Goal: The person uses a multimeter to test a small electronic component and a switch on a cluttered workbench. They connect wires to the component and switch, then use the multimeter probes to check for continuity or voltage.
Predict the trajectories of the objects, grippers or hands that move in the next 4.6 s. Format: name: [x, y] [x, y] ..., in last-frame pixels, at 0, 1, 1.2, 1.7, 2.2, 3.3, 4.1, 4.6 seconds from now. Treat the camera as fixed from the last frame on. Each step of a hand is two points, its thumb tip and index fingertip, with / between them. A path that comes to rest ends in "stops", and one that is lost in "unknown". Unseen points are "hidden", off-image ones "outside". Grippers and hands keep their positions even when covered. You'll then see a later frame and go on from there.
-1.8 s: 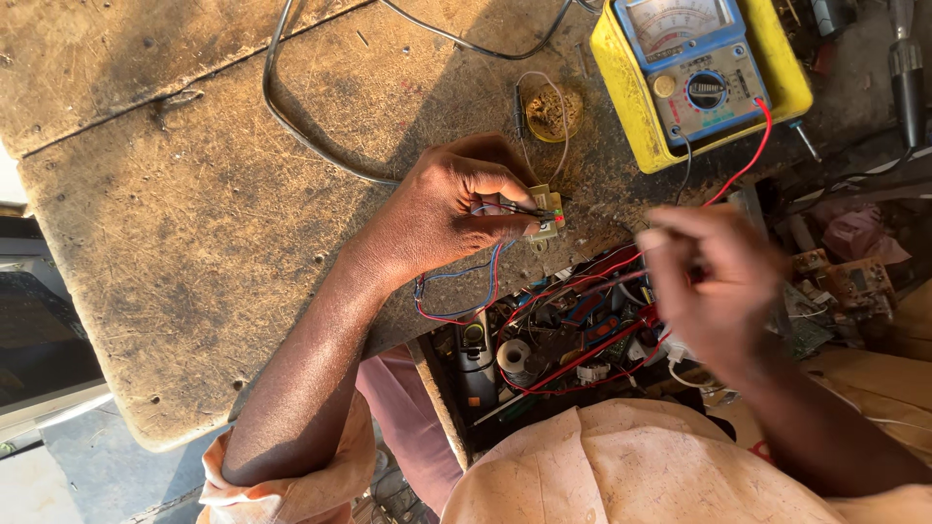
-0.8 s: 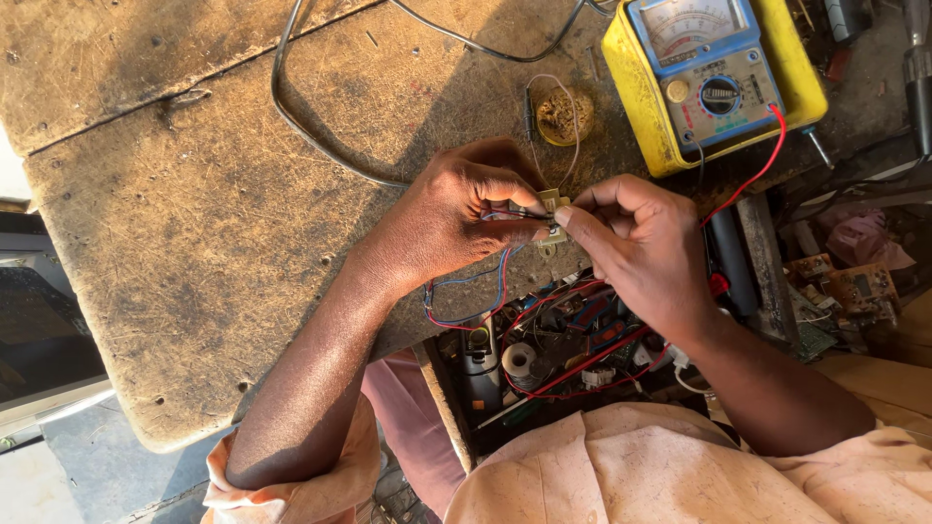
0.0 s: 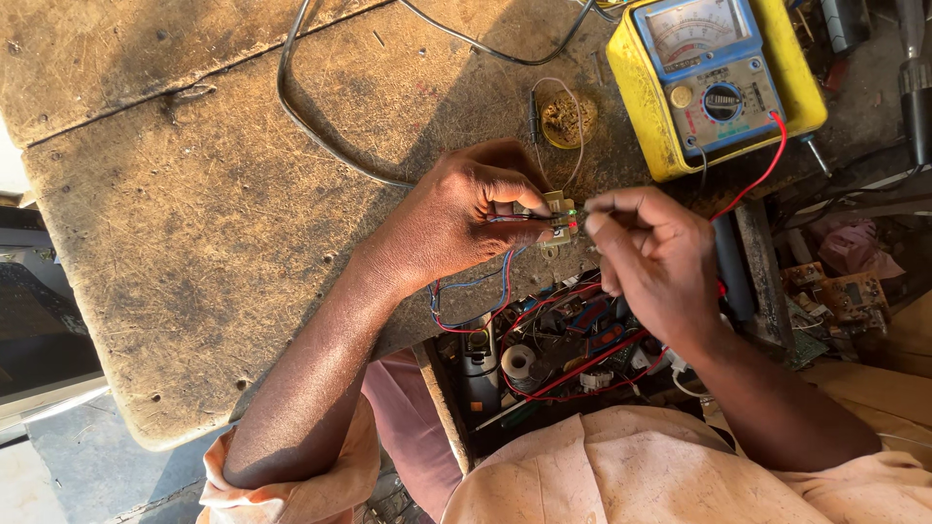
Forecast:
small component with red and green LEDs: [562, 220] [561, 221] [561, 221] [560, 220] [564, 220] [563, 210] [548, 208] [537, 213]
left hand: [552, 242]/[546, 222] [551, 242]/[544, 222] [552, 243]/[545, 222] [549, 244]/[543, 221] [553, 240]/[545, 222] [548, 230]/[545, 210] [532, 224]/[532, 207] [517, 227]/[513, 211]
right hand: [593, 221]/[587, 213] [578, 230]/[576, 228] [586, 229]/[578, 226] [570, 226]/[575, 226] [646, 270]/[671, 246] [751, 296]/[773, 270] [730, 293]/[753, 267] [716, 303]/[739, 274]

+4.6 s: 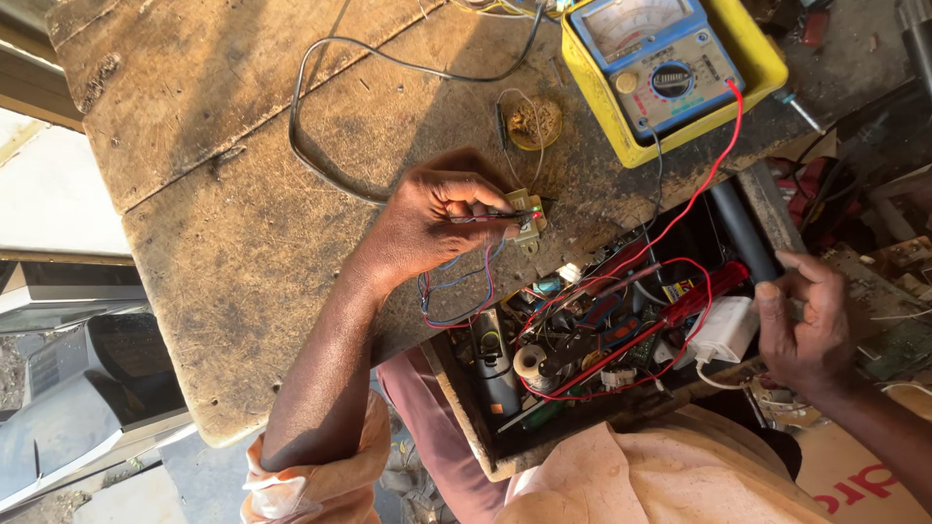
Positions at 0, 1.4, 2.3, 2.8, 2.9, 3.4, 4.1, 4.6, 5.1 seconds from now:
small component with red and green LEDs: [529, 215] [532, 212] [563, 193] [562, 198] stops
left hand: [512, 231]/[506, 216] [506, 231]/[515, 210] [558, 213]/[549, 195] [557, 217]/[550, 198] [558, 216]/[551, 199] [557, 224]/[547, 201] stops
right hand: [761, 291]/[786, 256] [750, 297]/[763, 261] [796, 274]/[810, 242] [733, 273]/[750, 255] [676, 252]/[685, 231] [590, 192]/[579, 182] [590, 188]/[583, 176] [589, 207]/[585, 195] [584, 209]/[584, 200]

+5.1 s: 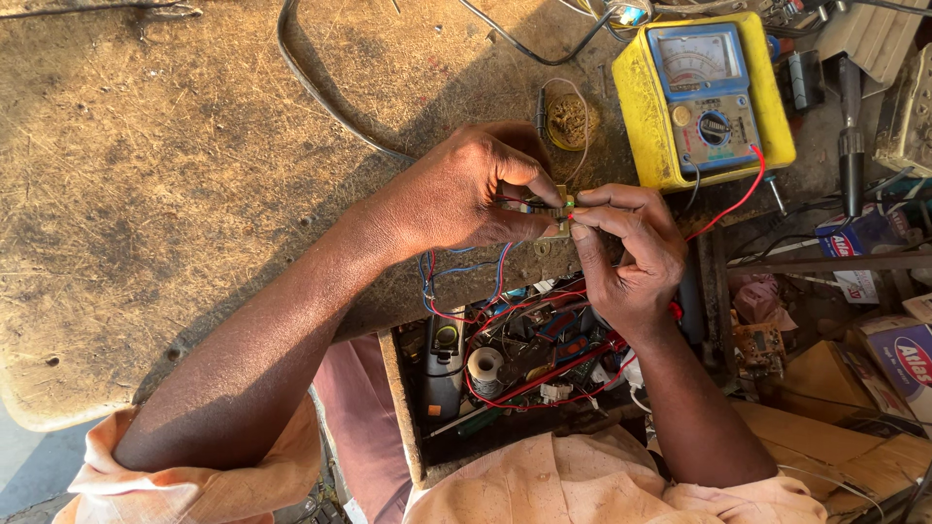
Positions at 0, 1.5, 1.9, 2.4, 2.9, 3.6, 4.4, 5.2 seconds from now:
small component with red and green LEDs: [564, 213] [563, 211] [563, 210] [560, 212] [560, 212] [560, 210] [544, 215] [533, 220]
left hand: [549, 236]/[554, 209] [546, 230]/[552, 212] [549, 229]/[553, 213] [549, 229]/[554, 215] [548, 227]/[552, 216] [545, 224]/[550, 213] [522, 231]/[541, 216] [510, 235]/[528, 218]
right hand: [575, 223]/[579, 214] [576, 224]/[585, 209] [574, 225]/[581, 209] [573, 225]/[576, 213] [572, 225]/[578, 214] [581, 232]/[626, 185] [691, 333]/[731, 316] [686, 349]/[706, 336]

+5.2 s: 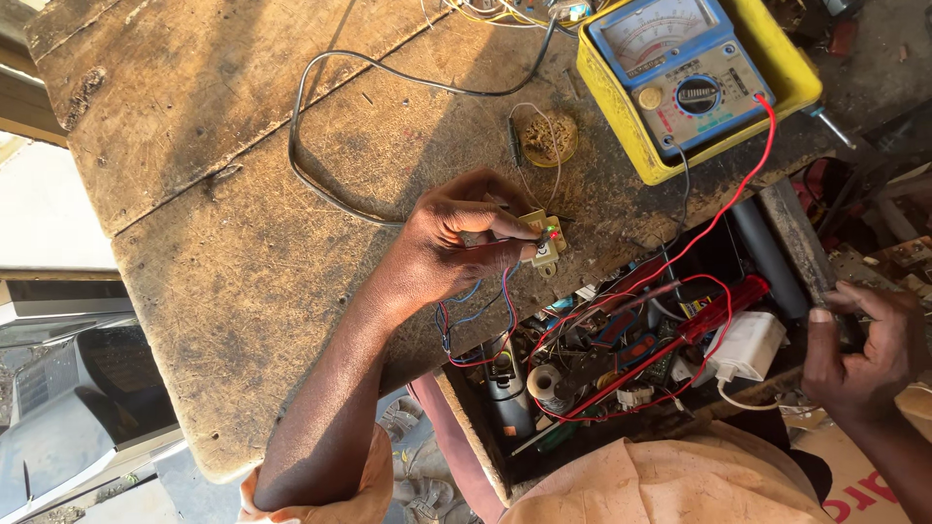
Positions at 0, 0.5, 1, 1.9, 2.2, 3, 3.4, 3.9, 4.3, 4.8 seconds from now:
small component with red and green LEDs: [546, 237] [547, 237] [554, 230] [585, 209] [597, 200] [613, 186] [616, 184] [606, 191] stops
bunch of thin red and blue wires: [479, 327] [479, 327] [479, 327] [479, 327] [479, 327] [481, 318] [499, 310] [516, 296] [519, 294] [502, 313]
left hand: [529, 257]/[539, 238] [530, 256]/[541, 238] [530, 252]/[545, 236] [573, 224]/[576, 212] [589, 209]/[590, 195] [602, 200]/[601, 185] [609, 199]/[604, 184] [600, 204]/[602, 190] stops
right hand: [821, 314]/[845, 293] [823, 312]/[843, 293] [842, 312]/[855, 299] [870, 293]/[885, 275] [681, 328]/[695, 312] [522, 307]/[511, 301] [539, 289]/[542, 284] [559, 276]/[567, 276] [567, 273]/[568, 277] [540, 304]/[539, 288]

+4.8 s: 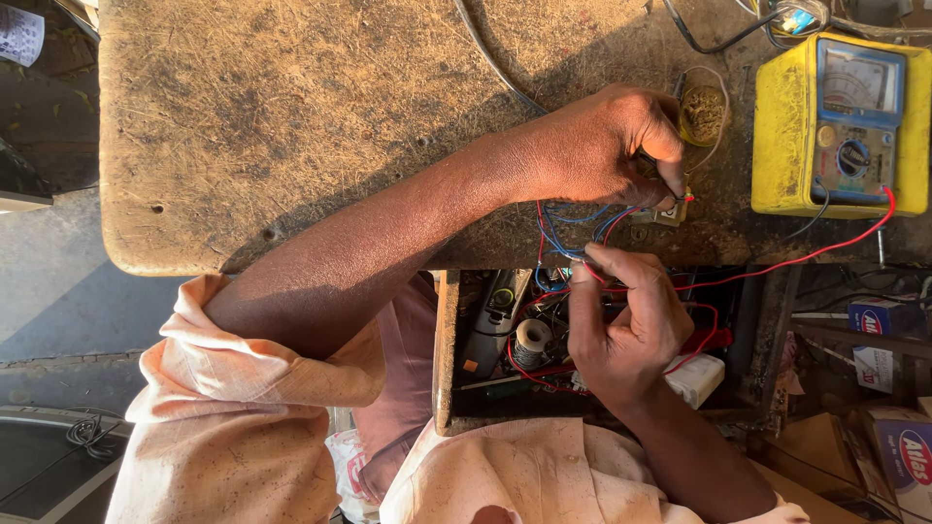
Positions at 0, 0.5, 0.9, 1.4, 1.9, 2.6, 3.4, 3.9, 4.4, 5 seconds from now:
small component with red and green LEDs: [680, 201] [675, 202] [660, 203] [659, 204] [659, 202] [655, 205] [653, 204] [653, 207] [650, 207] [639, 209]
left hand: [665, 205]/[675, 192] [660, 207]/[669, 196] [644, 215]/[652, 203] [638, 215]/[653, 201] [641, 216]/[653, 202] [642, 214]/[651, 200] [637, 213]/[646, 198] [638, 215]/[645, 198] [631, 215]/[637, 202] [613, 214]/[638, 202]
right hand: [581, 263]/[601, 247] [573, 263]/[585, 256] [545, 275]/[557, 266] [677, 225]/[702, 202] [666, 219]/[681, 199] [668, 224]/[676, 208] [663, 227]/[670, 212] [672, 236]/[689, 218] [745, 355]/[757, 349] [728, 379]/[744, 369]

